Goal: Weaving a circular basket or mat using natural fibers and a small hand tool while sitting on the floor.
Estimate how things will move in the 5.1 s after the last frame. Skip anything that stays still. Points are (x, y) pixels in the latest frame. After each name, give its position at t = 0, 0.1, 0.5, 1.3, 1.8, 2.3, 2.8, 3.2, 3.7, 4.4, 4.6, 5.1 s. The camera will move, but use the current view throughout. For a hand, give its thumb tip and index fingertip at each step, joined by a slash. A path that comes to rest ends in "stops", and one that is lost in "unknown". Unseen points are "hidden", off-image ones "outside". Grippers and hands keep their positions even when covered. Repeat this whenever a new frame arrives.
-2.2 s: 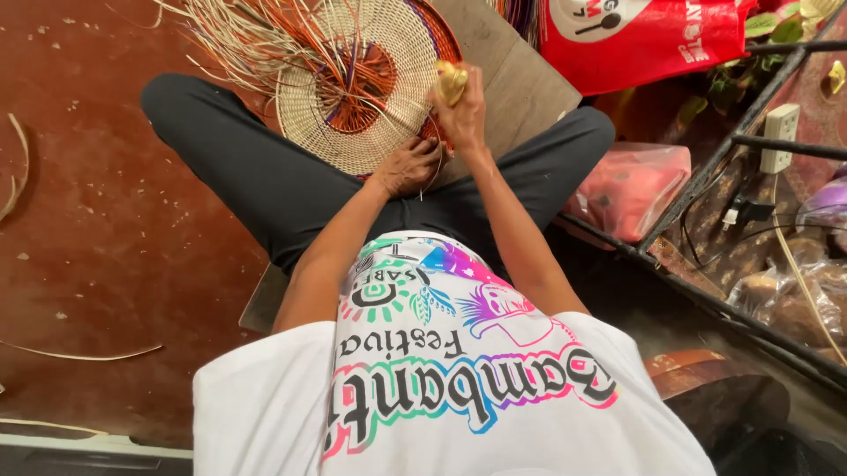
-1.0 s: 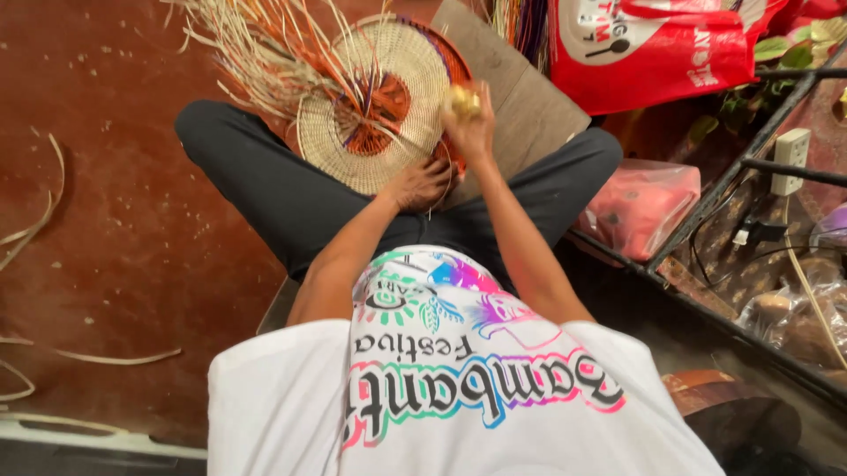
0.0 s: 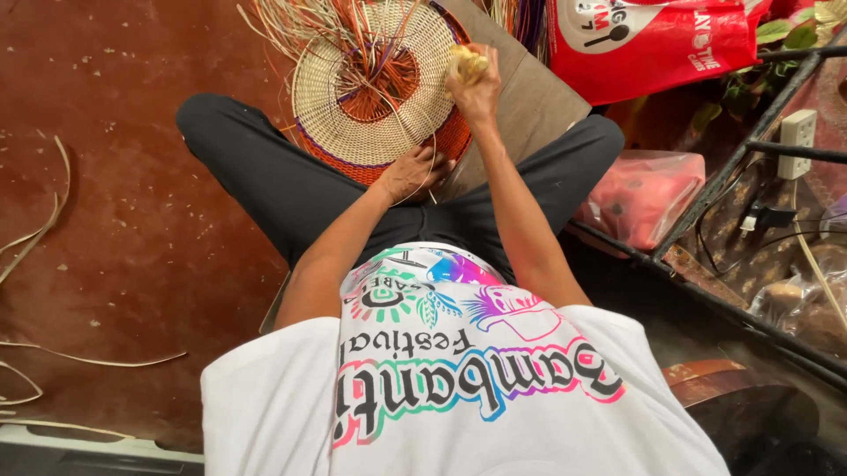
round orange and cream woven basket: (379, 90) (382, 90) (380, 91) (378, 88) (379, 88) (385, 91) (384, 88) (386, 84) (392, 81) stops
small bottle with gold foil top: (467, 66) (462, 103) (461, 65) (460, 73) (462, 49) (439, 78) (438, 93) (436, 120) (440, 114) (437, 141) (423, 101) (436, 136)
left hand: (441, 179)/(451, 161) (442, 180)/(451, 163) (440, 179)/(449, 160) (438, 175)/(447, 160) (433, 176)/(448, 159) (439, 182)/(450, 161) (439, 180)/(449, 161) (437, 180)/(443, 173) (428, 180)/(439, 163) (428, 181)/(435, 174) stops
right hand: (449, 67)/(460, 47) (444, 101)/(456, 81) (443, 66)/(456, 48) (444, 68)/(455, 51) (446, 57)/(462, 31) (425, 76)/(434, 59) (420, 88)/(432, 75) (419, 119)/(431, 103) (423, 117)/(431, 97) (423, 150)/(427, 127) (411, 110)/(414, 88) (421, 144)/(427, 122)

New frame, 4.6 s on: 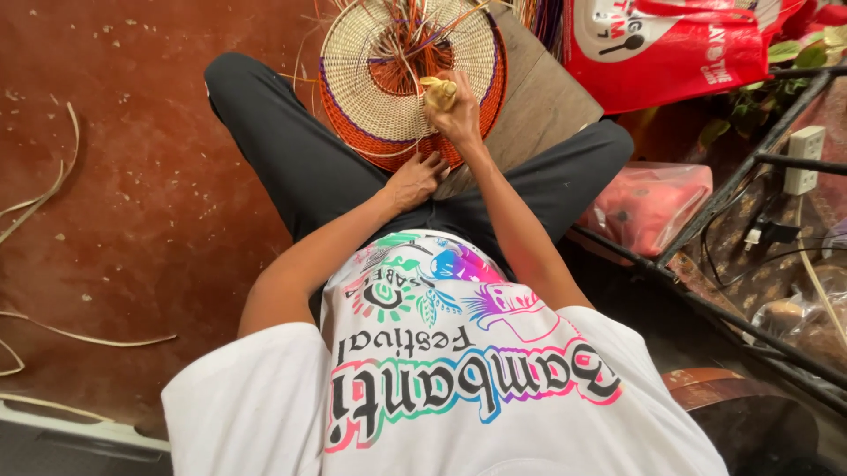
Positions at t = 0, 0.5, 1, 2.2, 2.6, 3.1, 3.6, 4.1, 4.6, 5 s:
small bottle with gold foil top: (441, 94) (451, 130) (457, 150) (452, 145) (462, 83) (478, 53) (472, 39) (453, 63) (468, 44) (453, 130)
right hand: (428, 103)/(432, 81) (436, 138)/(443, 115) (441, 157)/(448, 137) (436, 151)/(446, 130) (448, 79)/(458, 67) (471, 49)/(480, 35) (464, 48)/(471, 25) (448, 59)/(450, 48) (463, 39)/(466, 27) (434, 135)/(445, 113)

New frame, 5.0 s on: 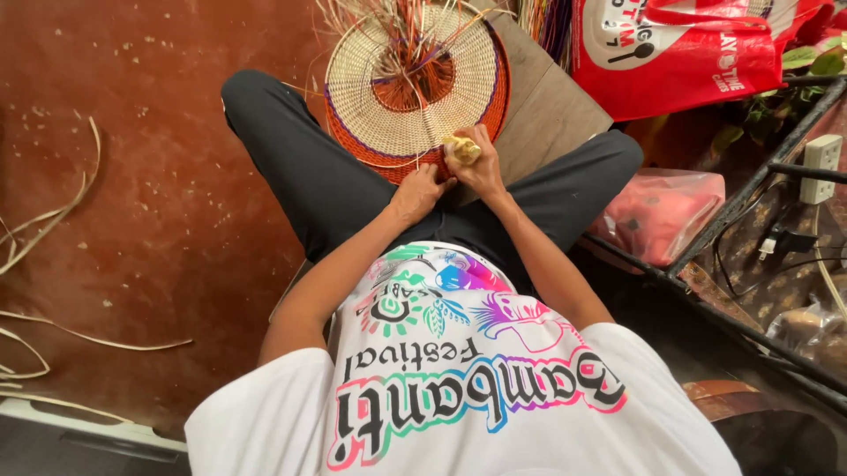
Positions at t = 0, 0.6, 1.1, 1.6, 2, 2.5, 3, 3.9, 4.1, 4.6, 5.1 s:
small bottle with gold foil top: (462, 151) (461, 148) (464, 124) (497, 88) (490, 128) (477, 161) (469, 168) (467, 103) (455, 150) (451, 153) (457, 158)
right hand: (444, 155)/(454, 134) (440, 158)/(450, 131) (448, 120)/(457, 105) (469, 91)/(496, 68) (478, 123)/(495, 103) (453, 164)/(472, 142) (447, 168)/(460, 150) (480, 85)/(475, 87) (433, 155)/(443, 130) (433, 158)/(443, 135) (438, 161)/(449, 139)

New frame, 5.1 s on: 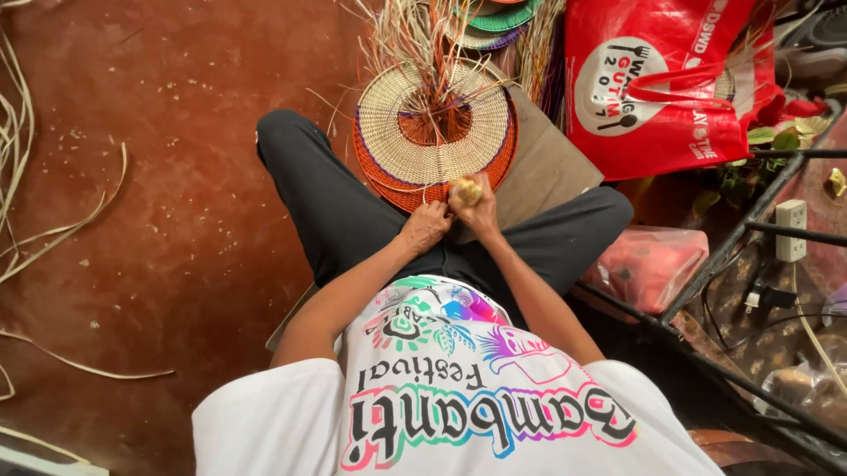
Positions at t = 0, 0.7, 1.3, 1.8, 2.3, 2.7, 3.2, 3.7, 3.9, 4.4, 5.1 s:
round orange and cream woven basket: (435, 134) (432, 140) (421, 132) (417, 136) (423, 132) stops
small bottle with gold foil top: (466, 193) (502, 143) (483, 179) (482, 131) (496, 106) (481, 149) (485, 177) (473, 187) (498, 140) (484, 157) (476, 148)
left hand: (447, 218)/(446, 218) (452, 219)/(446, 221) (453, 211)/(466, 198) (451, 214)/(467, 198) (455, 212)/(469, 200) (456, 209)/(461, 207) (446, 208)/(459, 203) (444, 208)/(446, 199) (445, 208)/(446, 206) (450, 210)/(454, 207) (437, 229)/(440, 224)
right hand: (448, 195)/(460, 176) (514, 129)/(520, 135) (467, 183)/(482, 159) (467, 130)/(479, 117) (481, 106)/(492, 98) (463, 152)/(479, 136) (463, 174)/(481, 159) (460, 184)/(473, 171) (481, 137)/(493, 126) (465, 157)/(477, 141) (457, 159)/(471, 139)

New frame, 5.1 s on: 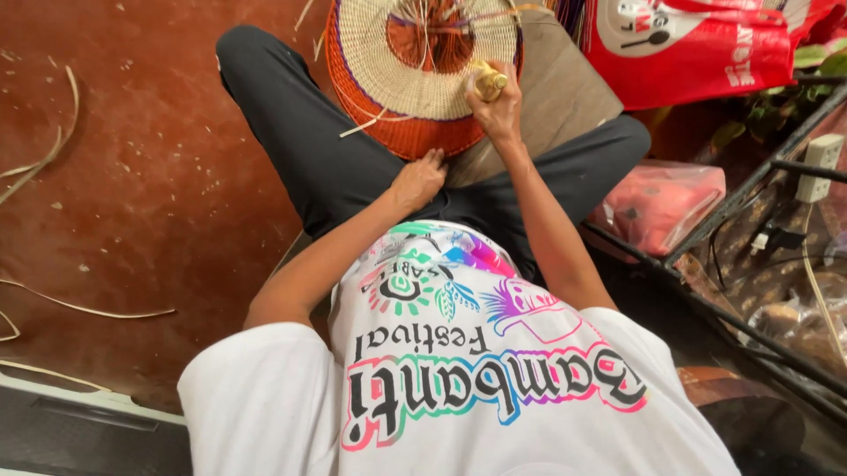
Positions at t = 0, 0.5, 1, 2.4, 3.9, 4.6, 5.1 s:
small bottle with gold foil top: (487, 83) (453, 72) (452, 80) (458, 121) (517, 40) (517, 65) (538, 39)
right hand: (464, 97)/(481, 73) (435, 83)/(450, 59) (436, 88)/(447, 66) (445, 125)/(455, 101) (498, 43)/(520, 26) (499, 65)/(516, 46) (513, 47)/(535, 28)

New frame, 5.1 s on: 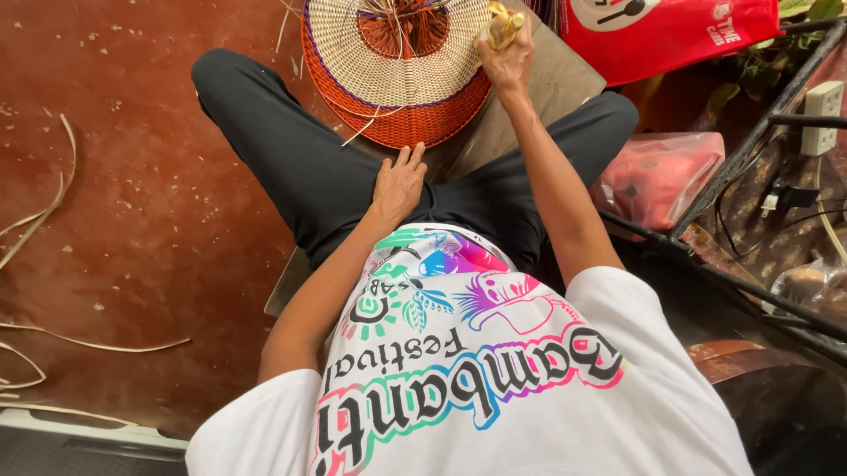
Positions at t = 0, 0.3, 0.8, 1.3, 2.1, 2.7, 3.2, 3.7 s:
round orange and cream woven basket: (401, 50) (402, 50) (379, 59) (388, 65) (386, 70) (381, 69) (381, 76) (380, 82)
small bottle with gold foil top: (502, 29) (477, 105) (468, 96) (470, 35) (469, 75) (468, 106) (471, 113) (455, 51)
left hand: (417, 178)/(415, 175) (419, 180)/(416, 174) (429, 147)/(431, 136) (439, 155)/(456, 134) (435, 155)/(445, 141) (420, 23)/outside unknown
right hand: (477, 41)/(496, 18) (454, 110)/(471, 84) (450, 101)/(468, 80) (453, 43)/(468, 22) (448, 77)/(465, 56) (450, 107)/(467, 85) (447, 119)/(469, 93) (435, 53)/(445, 32)

